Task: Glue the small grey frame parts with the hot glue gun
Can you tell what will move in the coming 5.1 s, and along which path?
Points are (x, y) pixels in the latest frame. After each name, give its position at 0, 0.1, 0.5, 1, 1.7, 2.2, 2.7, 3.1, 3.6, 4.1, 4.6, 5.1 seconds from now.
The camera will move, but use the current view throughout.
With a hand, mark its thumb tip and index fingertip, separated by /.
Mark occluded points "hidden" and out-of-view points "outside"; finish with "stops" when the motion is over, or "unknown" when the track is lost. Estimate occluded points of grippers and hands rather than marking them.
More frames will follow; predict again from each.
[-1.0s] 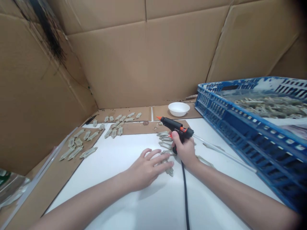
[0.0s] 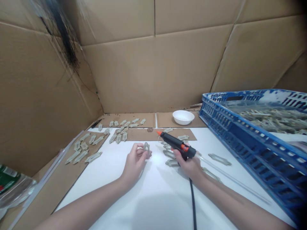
black hot glue gun: (178, 145) (174, 151) (165, 163) (164, 164) (162, 166) (162, 164) (164, 162) (165, 153) (165, 153) (165, 152) (164, 152) (163, 150)
small grey frame part: (146, 148) (143, 145) (143, 148) (143, 149) (143, 150) (142, 149) (132, 142) (139, 146) (140, 147) (141, 147) (141, 148) (139, 146)
left hand: (148, 151)/(146, 150) (146, 148)/(143, 147) (146, 149)/(143, 148) (148, 151)/(144, 151) (148, 154)/(144, 152) (147, 152)/(143, 151) (133, 143)/(133, 146) (140, 146)/(139, 147) (141, 147)/(140, 148) (141, 148)/(140, 148) (141, 148)/(140, 148) (139, 147)/(138, 147)
right hand: (174, 149)/(176, 154) (171, 155)/(174, 158) (167, 165)/(166, 161) (168, 164)/(166, 163) (167, 164)/(169, 167) (168, 162)/(168, 165) (164, 168)/(166, 168) (165, 158)/(165, 161) (164, 158)/(165, 161) (163, 158)/(167, 163) (163, 158)/(167, 163) (162, 156)/(167, 162)

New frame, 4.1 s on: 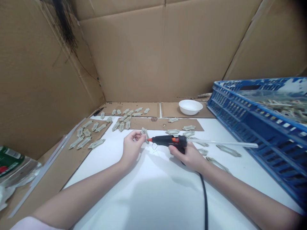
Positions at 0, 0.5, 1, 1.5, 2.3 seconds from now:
black hot glue gun: (171, 141) (170, 140) (169, 139) (193, 127) (192, 125)
small grey frame part: (145, 135) (146, 136) (144, 134) (144, 133) (103, 125)
left hand: (146, 136)/(145, 137) (146, 136)/(145, 136) (144, 135)/(142, 135) (143, 133)/(143, 134) (107, 134)/(104, 133)
right hand: (170, 147)/(173, 152) (169, 146)/(173, 152) (169, 144)/(173, 151) (188, 130)/(182, 134) (187, 130)/(184, 138)

